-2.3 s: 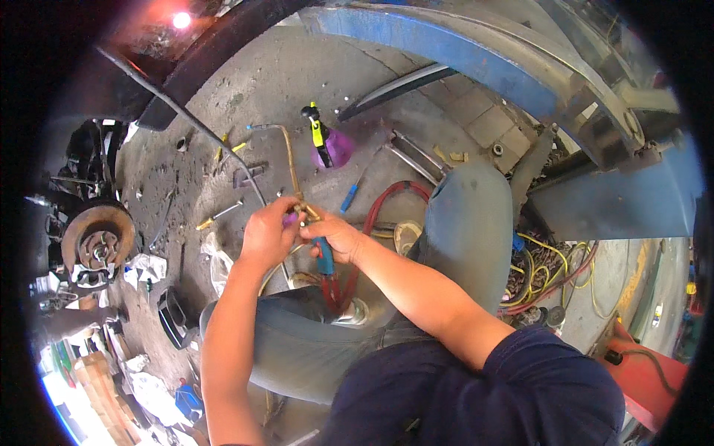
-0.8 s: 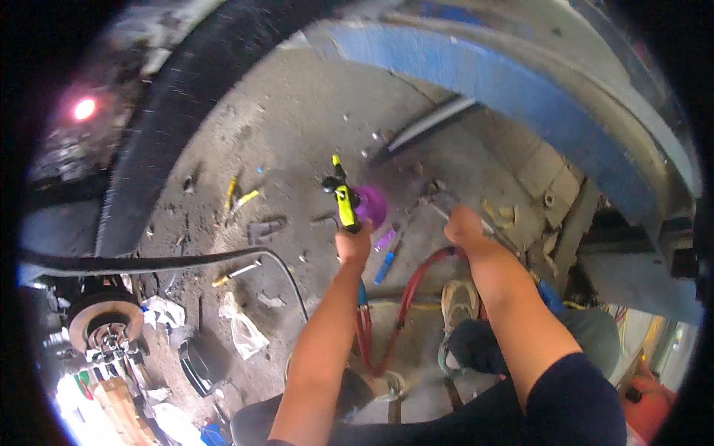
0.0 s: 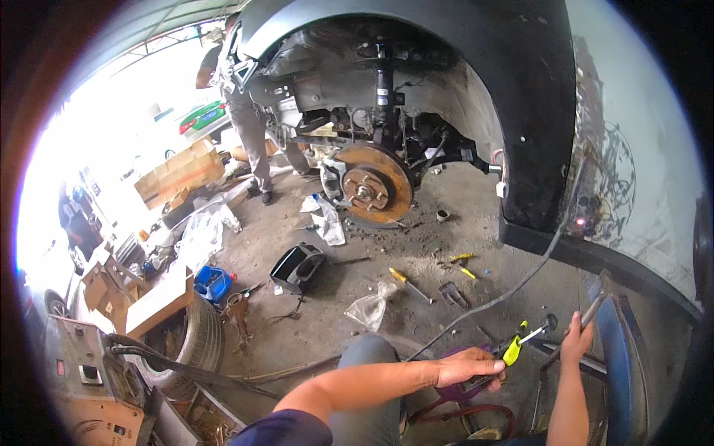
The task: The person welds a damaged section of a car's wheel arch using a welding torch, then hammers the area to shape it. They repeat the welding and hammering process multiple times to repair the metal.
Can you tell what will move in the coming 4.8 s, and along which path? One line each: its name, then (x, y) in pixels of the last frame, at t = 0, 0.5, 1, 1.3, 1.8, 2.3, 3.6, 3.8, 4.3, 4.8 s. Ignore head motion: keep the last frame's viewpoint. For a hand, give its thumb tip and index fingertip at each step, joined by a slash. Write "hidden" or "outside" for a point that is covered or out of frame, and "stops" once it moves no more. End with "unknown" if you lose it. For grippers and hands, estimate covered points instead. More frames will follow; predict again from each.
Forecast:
purple spray bottle with yellow handle: (480, 374) (502, 357) (527, 331) (527, 329) (532, 330) (534, 329) (548, 332) (568, 328) (558, 335) (564, 331)
metal hammer: (587, 316) (570, 276) (565, 270) (562, 269) (565, 259) (566, 257) (604, 285) (618, 349) (620, 359) (619, 356)
left hand: (503, 357)/(502, 373) (466, 321)/(477, 360) (467, 336)/(482, 356) (459, 335)/(480, 359) (457, 335)/(480, 361) (459, 335)/(482, 360) (504, 327)/(511, 352) (538, 322)/(542, 345) stops
right hand: (578, 314)/(575, 320) (564, 276)/(564, 286) (565, 266)/(562, 271) (561, 263)/(559, 269) (562, 258)/(559, 264) (562, 257)/(560, 265) (605, 285)/(589, 291) (626, 347)/(608, 342) (628, 358)/(609, 358) (627, 355)/(608, 356)

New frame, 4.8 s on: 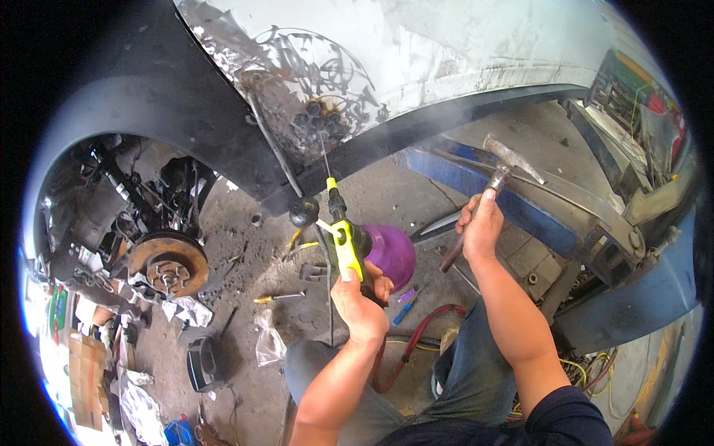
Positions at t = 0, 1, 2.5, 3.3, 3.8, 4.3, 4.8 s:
purple spray bottle with yellow handle: (371, 252) (366, 254) (376, 258) (329, 288) (331, 283) (330, 283) (325, 285)
metal hammer: (492, 190) (489, 188) (478, 193) (379, 183) (369, 176) (357, 172) (369, 187)
left hand: (340, 270)/(376, 273) (334, 274)/(367, 275) (350, 259)/(378, 269) (284, 322)/(313, 317) (292, 328)/(315, 317) (299, 332)/(321, 323) (295, 329)/(315, 321)
right hand: (492, 190)/(472, 207) (488, 189)/(469, 208) (469, 189)/(463, 211) (367, 192)/(369, 196) (365, 186)/(357, 191) (357, 187)/(354, 189) (357, 197)/(355, 191)

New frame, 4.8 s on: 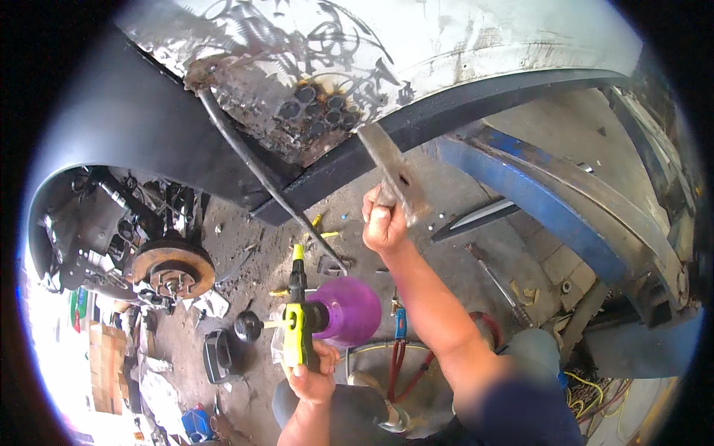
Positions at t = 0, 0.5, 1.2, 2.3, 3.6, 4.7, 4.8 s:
purple spray bottle with yellow handle: (332, 313) (333, 315) (334, 319) (410, 328) (438, 253) stops
metal hammer: (389, 190) (339, 190) (353, 189) (498, 278) (474, 290) (482, 299) (482, 299)
left hand: (295, 369)/(321, 351) (303, 364)/(324, 347) (302, 355)/(327, 343) (407, 312)/(406, 327) (447, 284)/(439, 275) (417, 337)/(409, 339) (419, 335)/(412, 339)
right hand: (373, 202)/(372, 194) (339, 209)/(345, 198) (345, 214)/(352, 206) (485, 245)/(489, 256) (477, 315)/(480, 304) (482, 292)/(484, 282) (483, 293)/(485, 282)

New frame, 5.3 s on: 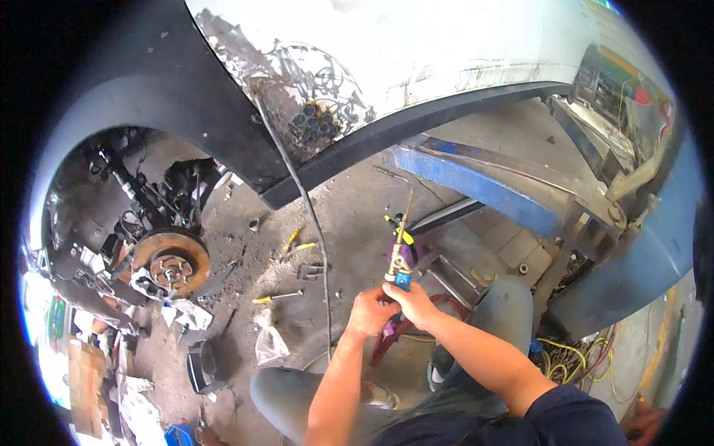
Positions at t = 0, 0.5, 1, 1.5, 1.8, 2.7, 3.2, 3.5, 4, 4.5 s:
brass welding torch with blue handle and red hoses: (398, 265) (373, 291) (367, 299) (358, 313) (352, 317) (349, 326) (349, 330) (353, 328) (349, 323) (341, 323)
purple lighter: hidden (326, 336) (354, 340) (351, 335) (351, 342) (272, 307) (265, 293) (268, 287) (312, 271) (349, 259)
left hand: (398, 308)/(393, 298) (303, 319)/(321, 326) (357, 336)/(358, 333) (365, 330)/(350, 320) (364, 335)/(346, 327) (248, 298)/(269, 298) (247, 286)/(258, 281) (251, 278)/(263, 277) (327, 319)/(321, 314) (353, 252)/(347, 246)
right hand: (386, 288)/(385, 290) (361, 320)/(360, 301) (368, 323)/(365, 306) (363, 333)/(361, 319) (360, 338)/(358, 323) (358, 346)/(355, 331) (359, 347)/(356, 332) (361, 346)/(358, 332) (359, 341)/(356, 331) (354, 348)/(357, 330)

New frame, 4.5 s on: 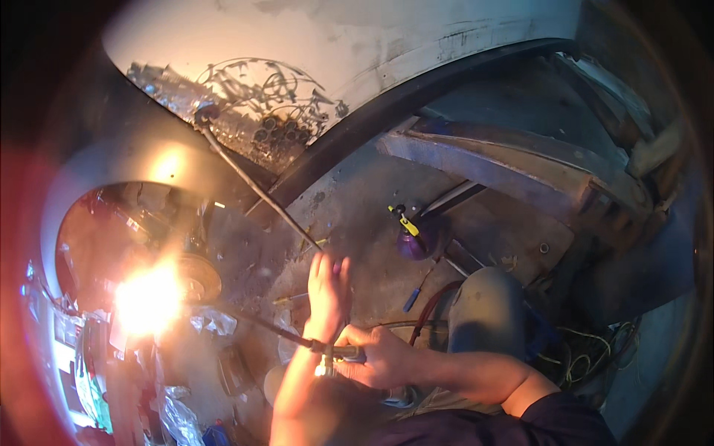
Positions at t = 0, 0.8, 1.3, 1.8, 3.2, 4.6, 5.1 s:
brass welding torch with blue handle and red hoses: (318, 347) (324, 354) (330, 336) (400, 252) (349, 176) (339, 173) (338, 172)
purple lighter: (337, 269) (293, 184) (269, 133) (358, 272) (335, 197) (326, 196) (324, 195)
left hand: (341, 261)/(334, 255) (296, 105)/(301, 122) (285, 113)/(292, 133) (389, 263)/(379, 244) (347, 189)/(335, 176) (337, 186)/(327, 174) (336, 185)/(326, 173)
right hand: (337, 367)/(341, 348) (339, 372)/(340, 351) (348, 359)/(349, 342) (389, 287)/(400, 274) (346, 199)/(358, 194) (339, 197)/(352, 194) (338, 197)/(356, 195)

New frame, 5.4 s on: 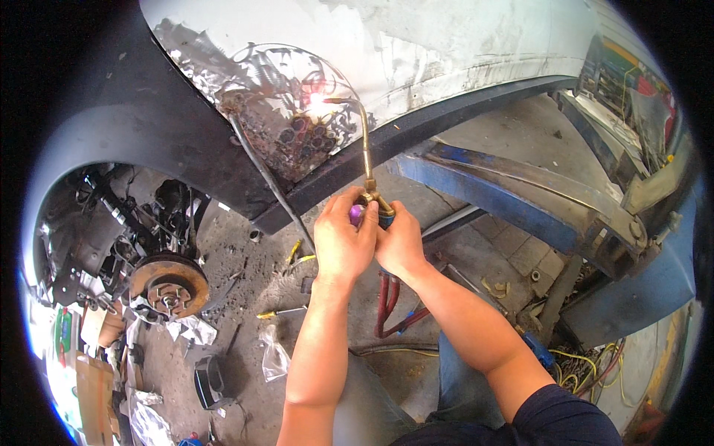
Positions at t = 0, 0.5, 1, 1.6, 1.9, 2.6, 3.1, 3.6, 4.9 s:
brass welding torch with blue handle and red hoses: (370, 191) (367, 189) (370, 187) (371, 190) (369, 187) (376, 202) (391, 311) (364, 317) (381, 332)
purple spray bottle with yellow handle: (412, 262) (412, 262) (412, 262) (412, 262) (412, 262) (412, 262) (412, 262) (412, 262) (394, 295)
metal hammer: hidden hidden hidden hidden hidden hidden (459, 297) (459, 297) (453, 229)
purple lighter: (357, 213) (352, 212) (355, 211) (357, 214) (353, 212) (358, 222) (382, 313) hidden hidden
left hand: (372, 205)/(359, 190) (368, 203)/(355, 189) (372, 204)/(357, 187) (374, 207)/(360, 191) (371, 204)/(356, 187) (378, 216)/(366, 203) (390, 315)/(384, 305) (364, 308)/(356, 307) (366, 263)/(384, 291)
right hand: (366, 217)/(381, 217) (363, 216)/(381, 214) (365, 215)/(383, 212) (367, 218)/(384, 216) (364, 215)/(382, 212) (370, 235)/(372, 227) (384, 328)/(381, 320) (386, 339)/(390, 340) (445, 240)/(449, 236)

